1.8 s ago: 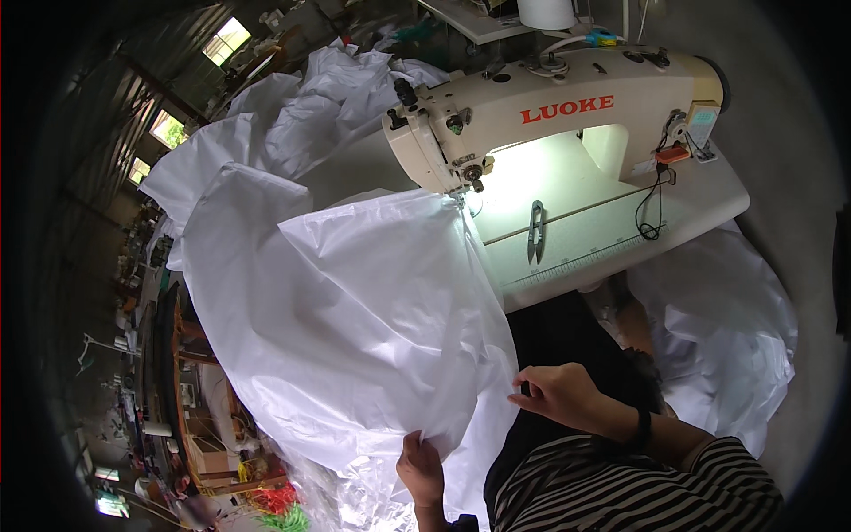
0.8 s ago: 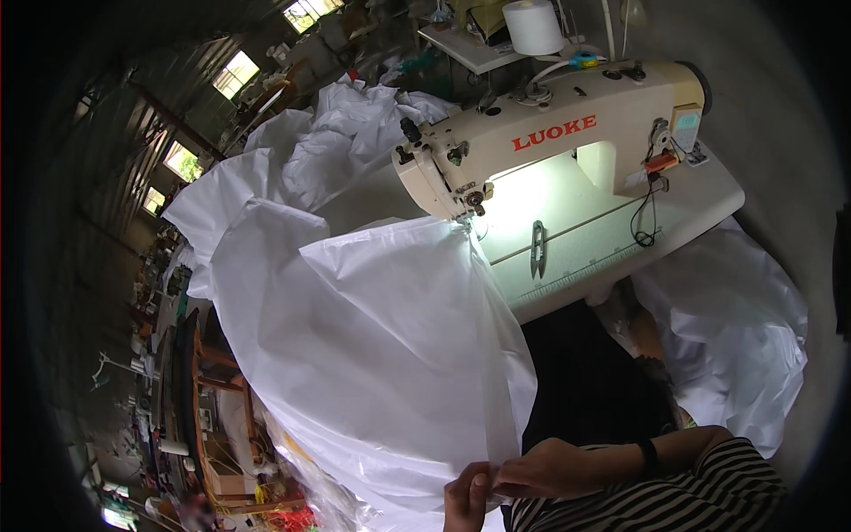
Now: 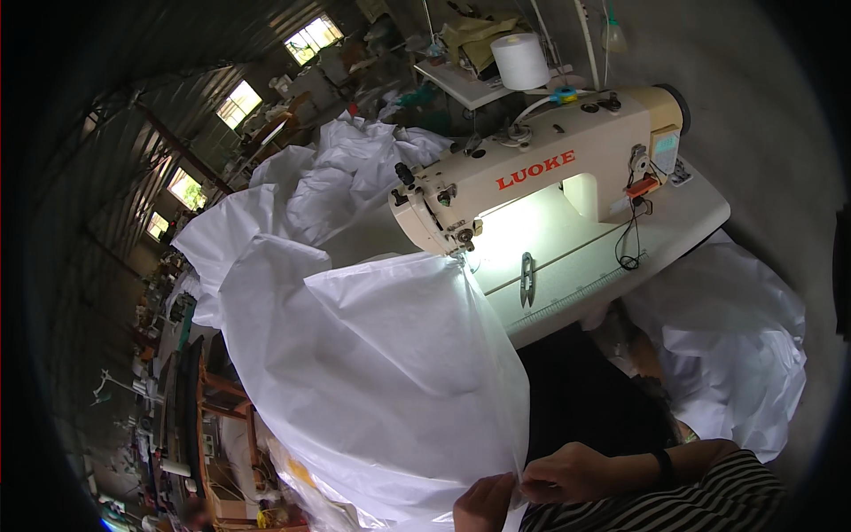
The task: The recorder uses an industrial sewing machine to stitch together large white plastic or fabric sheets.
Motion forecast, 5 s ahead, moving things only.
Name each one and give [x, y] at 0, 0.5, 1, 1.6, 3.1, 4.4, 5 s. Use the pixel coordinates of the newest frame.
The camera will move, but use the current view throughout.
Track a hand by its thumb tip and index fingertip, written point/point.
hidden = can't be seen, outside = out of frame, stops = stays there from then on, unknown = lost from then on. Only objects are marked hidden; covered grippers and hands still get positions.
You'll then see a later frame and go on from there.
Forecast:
large white plastic sheet: [372, 372] [374, 379] [373, 367] [372, 367] [368, 348] [377, 364] [378, 363]
left hand: [504, 485]/[500, 479] [510, 467]/[509, 464] [540, 469]/[537, 467] [534, 474]/[531, 472] [501, 414]/[480, 395] [424, 443]/[421, 441] [444, 466]/[433, 466]
right hand: [522, 495]/[534, 485] [521, 427]/[517, 415] [499, 349]/[503, 330] [491, 317]/[500, 300] [507, 346]/[515, 336] [548, 421]/[547, 410] [533, 442]/[522, 434]

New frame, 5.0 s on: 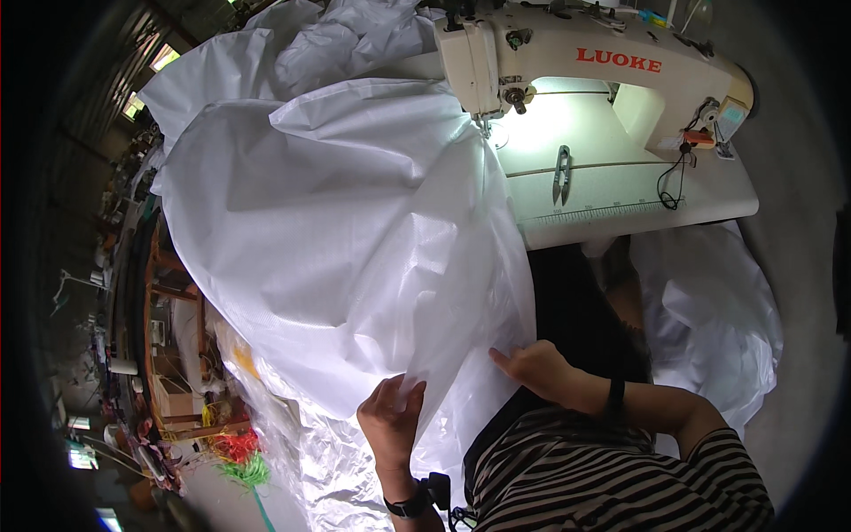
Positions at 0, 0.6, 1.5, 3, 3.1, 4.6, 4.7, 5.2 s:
left hand: [418, 381]/[405, 380] [494, 414]/[492, 404] [491, 426]/[494, 416] [548, 424]/[546, 416] [548, 423]/[546, 415] [485, 371]/[471, 353] [473, 365]/[460, 347] [443, 351]/[436, 342]
right hand: [513, 366]/[502, 354] [506, 464]/[492, 458] [505, 455]/[522, 444] [496, 207]/[502, 184] [500, 211]/[503, 185] [531, 382]/[527, 378] [553, 375]/[547, 377] [535, 385]/[521, 373]

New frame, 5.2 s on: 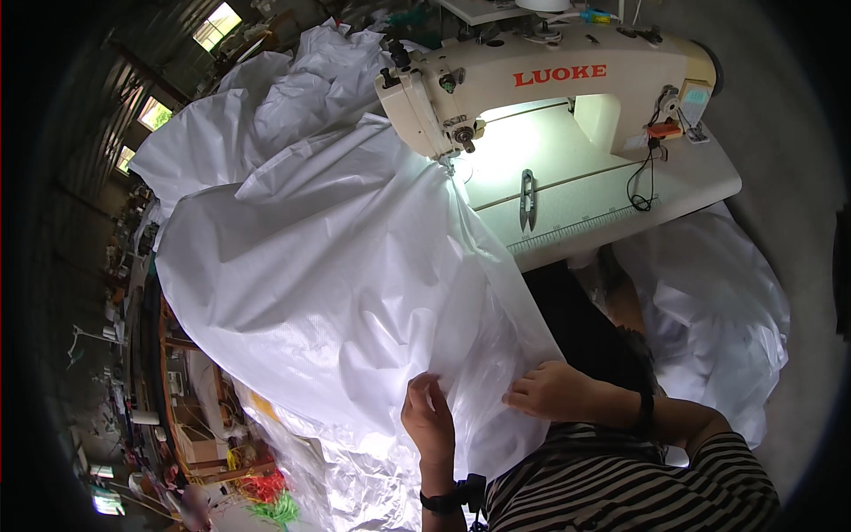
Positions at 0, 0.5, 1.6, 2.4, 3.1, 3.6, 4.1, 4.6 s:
large white plastic sheet: [339, 286] [341, 283] [332, 288] [330, 266] [332, 266] [331, 270] [321, 256] [319, 260]
left hand: [435, 384]/[426, 377] [459, 413]/[451, 405] [504, 423]/[505, 417] [521, 423]/[520, 418] [527, 392]/[531, 371] [432, 389]/[425, 381] [348, 351]/[351, 361] [356, 320]/[354, 333]
right hand: [529, 405]/[513, 395] [502, 380]/[498, 385] [526, 459]/[543, 446] [486, 293]/[486, 250] [507, 296]/[494, 255] [525, 335]/[514, 293] [483, 274]/[472, 240] [481, 263]/[481, 232]

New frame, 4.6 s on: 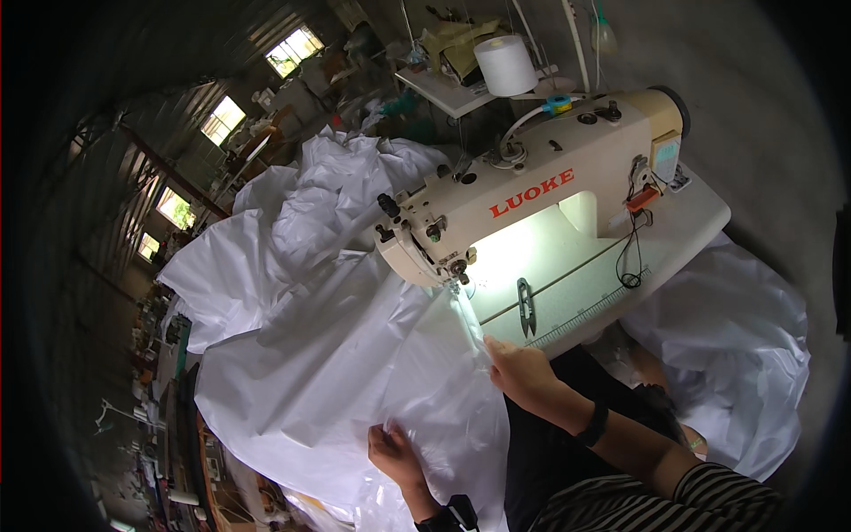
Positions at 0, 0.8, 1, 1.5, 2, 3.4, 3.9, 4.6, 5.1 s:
large white plastic sheet: [352, 379] [361, 379] [357, 383] [354, 379] [336, 381] [336, 378] [334, 393] [339, 377] [354, 388]
left hand: [391, 425]/[390, 436] [399, 425]/[397, 440] [394, 424]/[391, 436] [371, 399]/[367, 409] [372, 367]/[366, 371] [452, 329]/[448, 306] [473, 330]/[476, 310] [473, 348]/[480, 328] [473, 460]/[466, 452]
right hand: [494, 366]/[491, 338] [495, 358]/[491, 331] [506, 354]/[492, 332] [485, 358]/[474, 331] [475, 336]/[470, 314] [487, 334]/[484, 320] [490, 266]/[482, 268] [482, 279]/[491, 284] [524, 448]/[525, 434]

